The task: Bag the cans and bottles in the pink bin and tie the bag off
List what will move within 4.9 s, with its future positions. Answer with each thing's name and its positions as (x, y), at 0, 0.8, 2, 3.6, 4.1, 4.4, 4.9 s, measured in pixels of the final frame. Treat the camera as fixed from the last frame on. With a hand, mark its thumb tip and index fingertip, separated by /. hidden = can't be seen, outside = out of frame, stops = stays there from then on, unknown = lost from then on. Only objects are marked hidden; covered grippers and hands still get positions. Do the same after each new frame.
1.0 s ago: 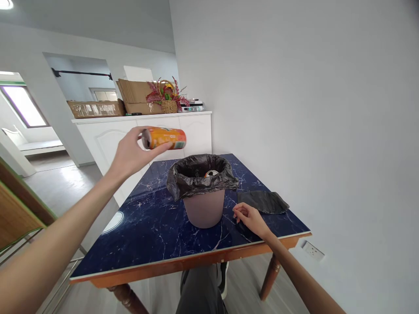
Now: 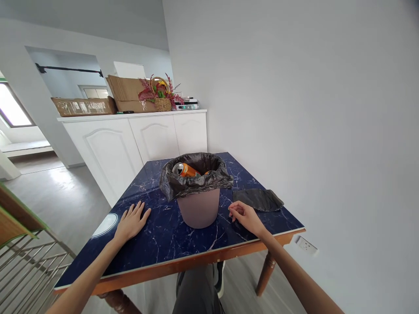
black trash bag filled with cans: (196, 176) (196, 176) (197, 163) (198, 157) (195, 161) (194, 176) (192, 158)
left hand: (150, 210)/(147, 203) (147, 212)/(145, 204) (158, 150)/(154, 152) (169, 139)/(174, 141) (160, 125)/(158, 133) (196, 136)/(205, 136) (200, 164)/(171, 137)
right hand: (230, 207)/(230, 209) (229, 207)/(230, 209) (234, 143)/(242, 145) (227, 136)/(221, 137) (209, 127)/(210, 132) (166, 167)/(171, 156) (181, 134)/(180, 147)

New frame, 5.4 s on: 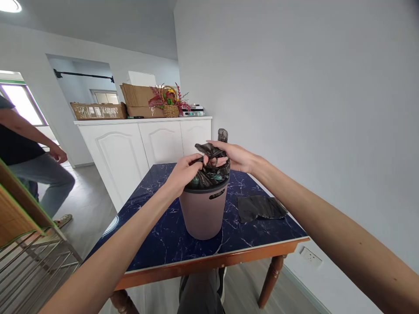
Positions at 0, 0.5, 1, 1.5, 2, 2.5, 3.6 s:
black trash bag filled with cans: (209, 171) (212, 173) (210, 173) (207, 174) (200, 175) (202, 179) (206, 164)
left hand: (205, 165)/(206, 167) (214, 161)/(213, 168) (212, 153)/(216, 164) (214, 152)/(213, 158) (192, 155)/(190, 164) (180, 157)/(176, 168) (153, 169)/(159, 176)
right hand: (205, 140)/(208, 159) (211, 144)/(211, 161) (216, 160)/(218, 157) (215, 160)/(211, 158) (220, 174)/(218, 170) (228, 178)/(232, 175) (211, 146)/(214, 149)

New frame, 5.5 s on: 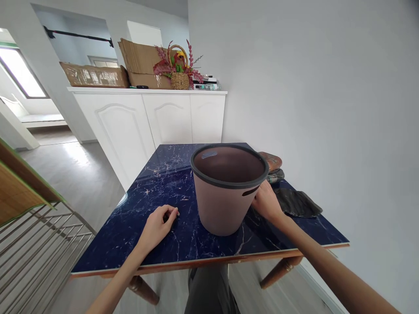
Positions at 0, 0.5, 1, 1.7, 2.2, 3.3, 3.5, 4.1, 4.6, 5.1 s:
empty black trash bag: (297, 202) (297, 202) (297, 202) (297, 202) (297, 202) (291, 226) (306, 246) (284, 240) outside (268, 260)
left hand: (178, 210)/(176, 216) (177, 210)/(176, 218) (178, 212)/(176, 217) (178, 212)/(176, 217) (178, 212)/(175, 218) (178, 214)/(175, 219) (185, 219)/(184, 224) (239, 250)/(237, 256) (247, 273)/(247, 248) (157, 206)/(164, 203)
right hand: (247, 191)/(244, 178) (248, 215)/(239, 206) (252, 212)/(243, 208) (253, 212)/(244, 209) (253, 211)/(244, 209) (277, 239)/(272, 232) (303, 261)/(291, 253) (268, 261)/(261, 248) (306, 253)/(283, 235) (320, 247)/(307, 248)

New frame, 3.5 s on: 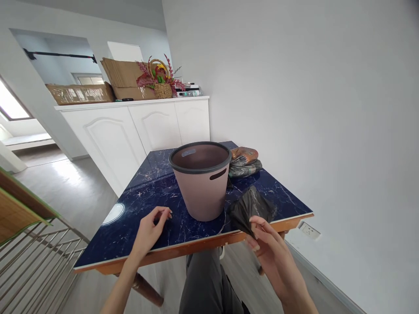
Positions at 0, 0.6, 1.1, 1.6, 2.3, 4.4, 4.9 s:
empty black trash bag: (251, 209) (245, 212) (231, 250) (217, 218) (206, 222) (122, 245) (114, 144)
left hand: (170, 210)/(171, 215) (210, 224)/(212, 231) (206, 232)/(215, 221) (139, 195)/(148, 196) (215, 236)/(200, 254) unknown
right hand: (257, 224)/(250, 221) (240, 234)/(235, 224) (252, 214)/(245, 208) (263, 209)/(261, 215) (227, 207)/(226, 221) (200, 251)/(157, 239) (180, 157)/(154, 66)

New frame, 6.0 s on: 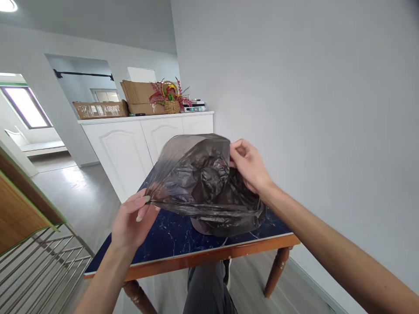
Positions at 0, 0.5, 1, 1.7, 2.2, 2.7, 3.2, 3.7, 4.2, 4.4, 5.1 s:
empty black trash bag: (206, 183) (202, 171) (207, 177) (210, 178) (211, 179) (213, 181) (212, 188) (211, 186) (212, 182) (212, 193) (280, 184)
pink plastic bin: (208, 224) (208, 224) (208, 224) (208, 224) (208, 224) (208, 224) (208, 224) (208, 224) (208, 224) (211, 205) (277, 193)
left hand: (150, 195)/(135, 219) (154, 188)/(145, 205) (152, 191)/(147, 206) (179, 161)/(192, 162) (202, 213)/(185, 181) (189, 218)/(180, 198) (187, 218)/(183, 208) (187, 220)/(185, 212) (185, 220)/(184, 213) stops
right hand: (227, 147)/(230, 153) (210, 172)/(203, 168) (207, 175)/(206, 175) unknown

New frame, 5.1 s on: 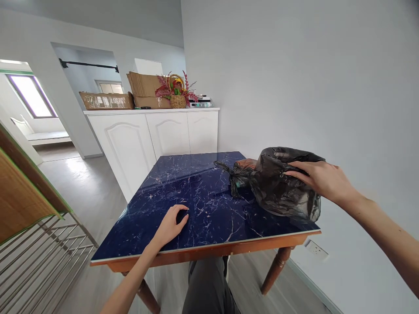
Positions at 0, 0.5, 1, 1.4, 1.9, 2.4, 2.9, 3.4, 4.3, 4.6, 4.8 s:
right hand: (287, 171)/(287, 165) (228, 208)/(228, 211) (233, 204)/(231, 206) (234, 204)/(231, 206) (233, 204)/(231, 206) (233, 204)/(231, 206) (233, 204)/(231, 206) (234, 204)/(232, 205) (236, 196)/(232, 193) (235, 184)/(234, 174) (233, 187)/(232, 178)

